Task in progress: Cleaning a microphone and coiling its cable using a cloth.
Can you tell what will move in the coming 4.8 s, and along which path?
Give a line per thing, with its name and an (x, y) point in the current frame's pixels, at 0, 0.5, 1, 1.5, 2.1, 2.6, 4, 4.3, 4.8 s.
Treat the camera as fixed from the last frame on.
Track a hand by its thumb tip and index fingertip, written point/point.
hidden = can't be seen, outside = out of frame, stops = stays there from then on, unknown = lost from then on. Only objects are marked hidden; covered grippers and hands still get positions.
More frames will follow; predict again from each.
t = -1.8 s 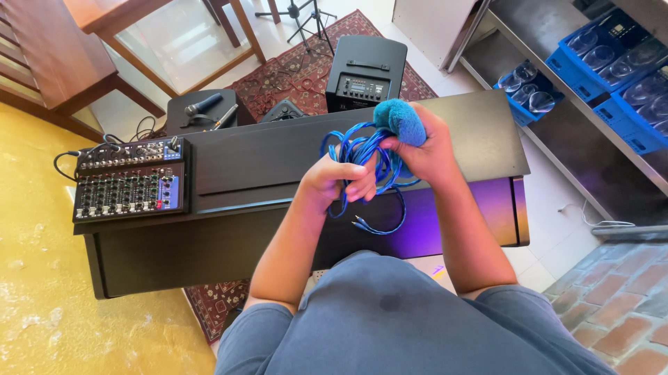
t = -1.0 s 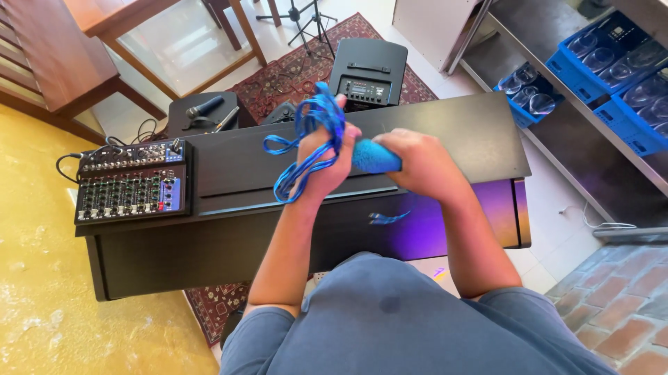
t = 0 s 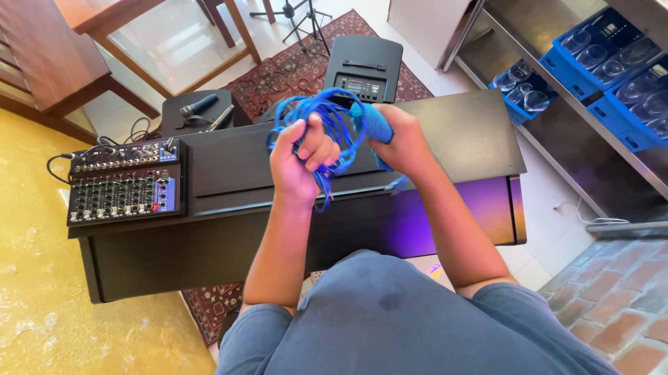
blue audio cable: (322, 127) (314, 134) (338, 160) (292, 133) (322, 146) (328, 140) (403, 148) (414, 148) (448, 161)
teal cleaning cloth: (374, 123) (366, 155) (392, 121) (359, 141) (374, 151) (408, 140) (448, 141) (455, 143) (445, 140)
left hand: (301, 124)/(318, 126) (345, 126)/(346, 113) (364, 170)/(360, 168) (314, 122)/(312, 112) (371, 164)/(365, 144) (360, 127)/(353, 135) (427, 145)/(417, 142) (438, 143)/(430, 141) (474, 166)/(472, 163)
right hand: (370, 136)/(367, 110) (377, 156)/(367, 136) (388, 122)/(387, 109) (370, 153)/(364, 131) (381, 155)/(375, 130) (400, 142)/(422, 110) (448, 146)/(461, 121) (464, 142)/(470, 117) (507, 158)/(495, 153)

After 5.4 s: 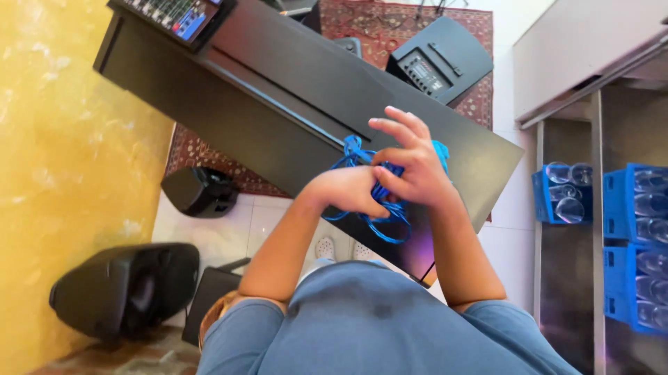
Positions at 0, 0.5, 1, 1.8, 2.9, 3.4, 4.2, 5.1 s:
blue audio cable: (374, 185) (299, 197) (210, 316) outside outside outside outside (173, 364)
left hand: (383, 212)/(380, 204) (289, 194)/(279, 180) (205, 323)/(166, 299) outside outside outside outside (173, 354)/(183, 371)
right hand: (379, 173)/(376, 165) (309, 236)/(291, 163) (224, 296)/(168, 272) outside outside outside outside (171, 364)/outside

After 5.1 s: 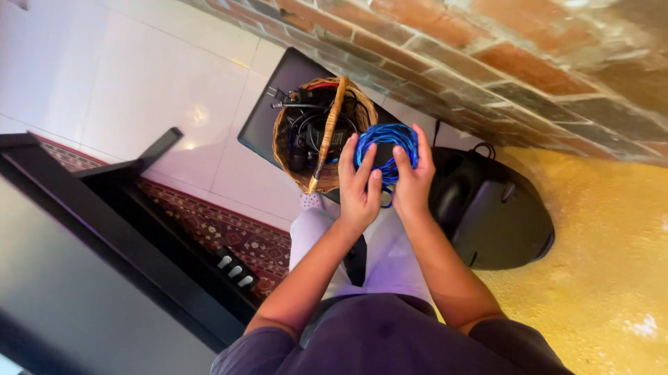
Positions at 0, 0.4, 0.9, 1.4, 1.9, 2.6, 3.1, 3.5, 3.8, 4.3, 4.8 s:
blue audio cable: (385, 153) (374, 144) (361, 132) (356, 125) (346, 150) stops
left hand: (377, 170)/(367, 141) (356, 151)/(352, 130) (353, 143)/(350, 129) (366, 139)/(361, 118) (366, 147)/(363, 127) outside outside outside outside outside outside
right hand: (396, 147)/(411, 125) (376, 143)/(396, 122) (360, 142)/(382, 117) (359, 144)/(372, 117) (374, 142)/(385, 119) outside/(231, 339) outside outside outside outside outside

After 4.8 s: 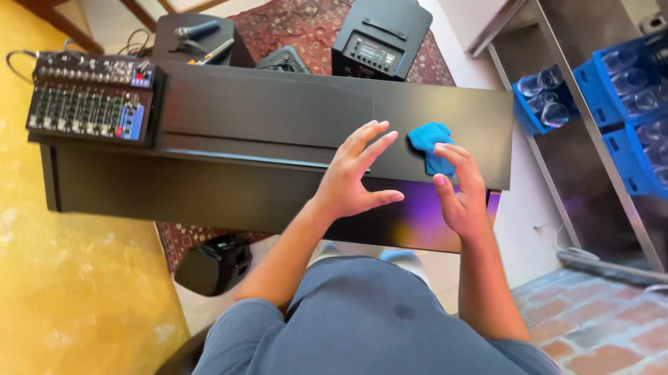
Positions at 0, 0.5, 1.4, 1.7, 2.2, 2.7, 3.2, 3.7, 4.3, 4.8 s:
left hand: (403, 194)/(393, 132) (486, 204)/(445, 155) (543, 194)/(492, 182) (555, 155)/(503, 144) (555, 66)/(506, 64) outside outside outside outside outside
right hand: (435, 174)/(438, 150) (482, 176)/(473, 147) (519, 162)/(507, 148) (528, 115)/(513, 98) (524, 59)/(502, 47) outside outside outside outside outside

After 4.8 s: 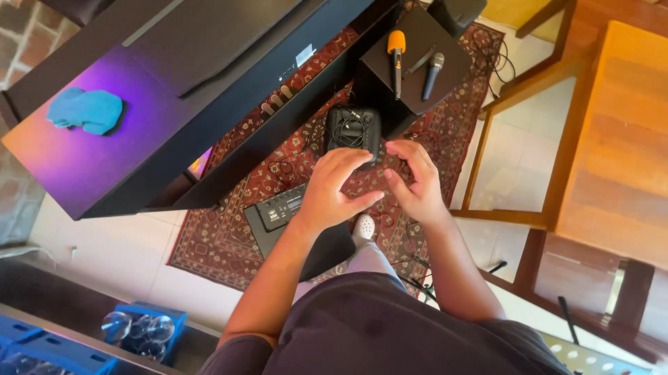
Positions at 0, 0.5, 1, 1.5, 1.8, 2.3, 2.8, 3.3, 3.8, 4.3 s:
blue microphone with silver grille: (432, 76) (432, 76) (432, 76) (432, 76) (432, 76) (432, 76) (432, 76) (432, 76) (435, 73) outside
left hand: (380, 193)/(370, 154) (388, 180)/(377, 141) (458, 76)/(442, 37) (459, 53)/(438, 14) (467, 52)/(450, 12) (485, 40)/(475, 1) (483, 40)/(485, 16) (442, 68)/(440, 55) (437, 84)/(430, 76) outside
right hand: (388, 171)/(390, 146) (412, 151)/(413, 126) (464, 40)/(463, 16) (462, 37)/(458, 13) (486, 33)/(484, 8) (514, 23)/outside (501, 46)/(518, 22) (446, 77)/(455, 62) (432, 82)/(444, 68) (476, 13)/outside

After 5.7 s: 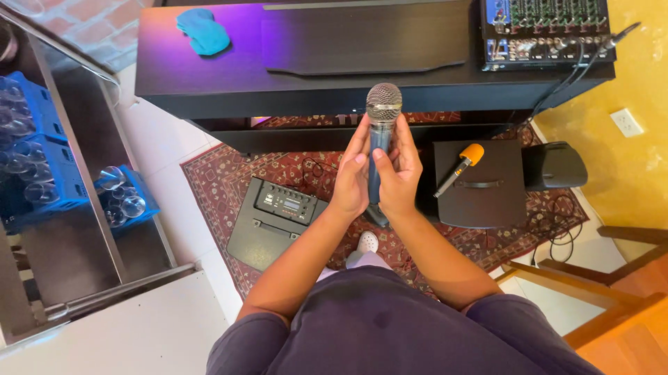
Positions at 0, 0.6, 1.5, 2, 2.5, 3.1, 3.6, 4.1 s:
blue microphone with silver grille: (381, 139) (280, 181) (257, 203) (186, 183) (122, 81) outside outside outside
left hand: (358, 154)/(369, 115) (250, 194)/(285, 156) (212, 199)/(268, 178) (140, 172)/(204, 164) (95, 80)/(152, 71) (83, 9)/outside outside outside
right hand: (377, 151)/(399, 117) (276, 192)/(302, 166) (263, 218)/(285, 202) (180, 206)/(214, 190) (86, 93)/(141, 85) outside outside outside

